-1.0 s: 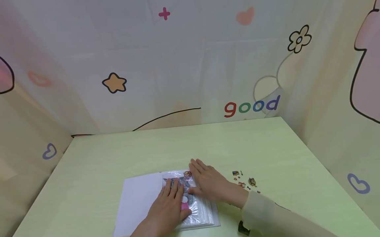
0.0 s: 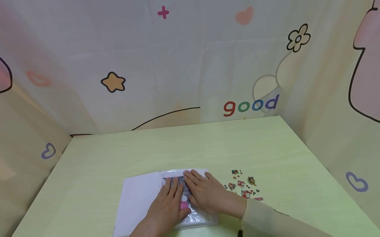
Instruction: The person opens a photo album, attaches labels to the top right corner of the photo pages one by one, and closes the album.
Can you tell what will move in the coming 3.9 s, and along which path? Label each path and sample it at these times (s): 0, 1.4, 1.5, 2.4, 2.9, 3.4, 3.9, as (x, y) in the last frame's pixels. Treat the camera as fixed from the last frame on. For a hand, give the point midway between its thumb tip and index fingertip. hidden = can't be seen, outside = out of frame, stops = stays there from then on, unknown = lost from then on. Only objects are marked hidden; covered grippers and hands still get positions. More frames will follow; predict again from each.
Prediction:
right hand: (188, 182) (189, 174) (189, 175) (188, 179) (189, 176) (186, 183) (187, 179)

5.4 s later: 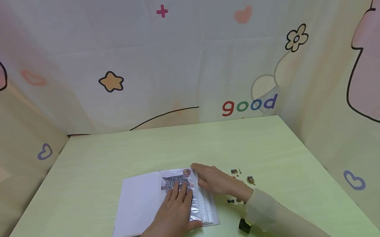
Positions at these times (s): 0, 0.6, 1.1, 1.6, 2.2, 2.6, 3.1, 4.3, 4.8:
left hand: (199, 200) (200, 200) (195, 196) (187, 192) (166, 184) (150, 182) (139, 191) (149, 202) (152, 200)

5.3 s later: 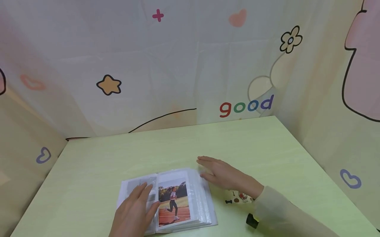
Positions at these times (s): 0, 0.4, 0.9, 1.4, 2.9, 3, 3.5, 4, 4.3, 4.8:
left hand: (160, 188) (172, 182) (189, 179) (202, 176) (223, 186) (223, 187) (223, 186) stops
right hand: (200, 165) (210, 160) (221, 167) (226, 175) (229, 183) (228, 184) (229, 184) (228, 182) stops

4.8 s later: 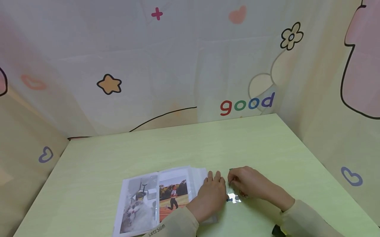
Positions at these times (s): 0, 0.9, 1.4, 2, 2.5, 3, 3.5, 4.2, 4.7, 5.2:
small cartoon sticker: (230, 184) (231, 184) (231, 184) (227, 173) (217, 172) (207, 173) (185, 173) (157, 174) (153, 177) (153, 178)
left hand: (224, 182) (220, 182) (222, 180) (210, 179) (193, 184) (176, 187) (165, 190) (162, 191) (163, 192) (166, 195)
right hand: (230, 179) (230, 178) (230, 179) (226, 170) (217, 167) (205, 167) (184, 168) (159, 169) (155, 171) (156, 173)

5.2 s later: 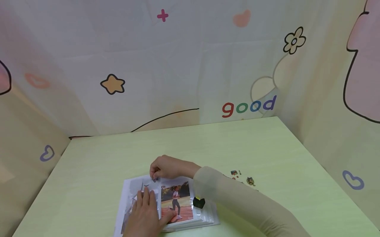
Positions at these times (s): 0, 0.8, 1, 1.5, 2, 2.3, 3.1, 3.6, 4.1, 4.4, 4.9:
left hand: (167, 195) (168, 196) (168, 195) (172, 198) (171, 199) stops
right hand: (158, 174) (159, 169) (161, 175) (162, 186) (162, 185) (162, 182) (165, 188) (164, 185) (163, 179) (161, 187) (162, 184)

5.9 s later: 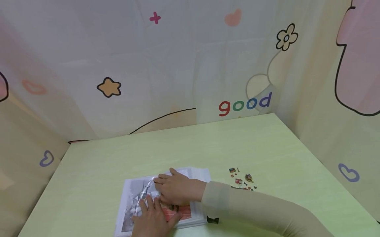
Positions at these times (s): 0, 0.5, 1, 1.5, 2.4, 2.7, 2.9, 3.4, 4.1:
left hand: (172, 201) (171, 201) (171, 202) (172, 202) (172, 202) (173, 200) (175, 198) (179, 189) (183, 181)
right hand: (162, 187) (161, 185) (161, 182) (162, 183) (165, 175) (173, 171) (178, 170) (191, 163) (214, 157)

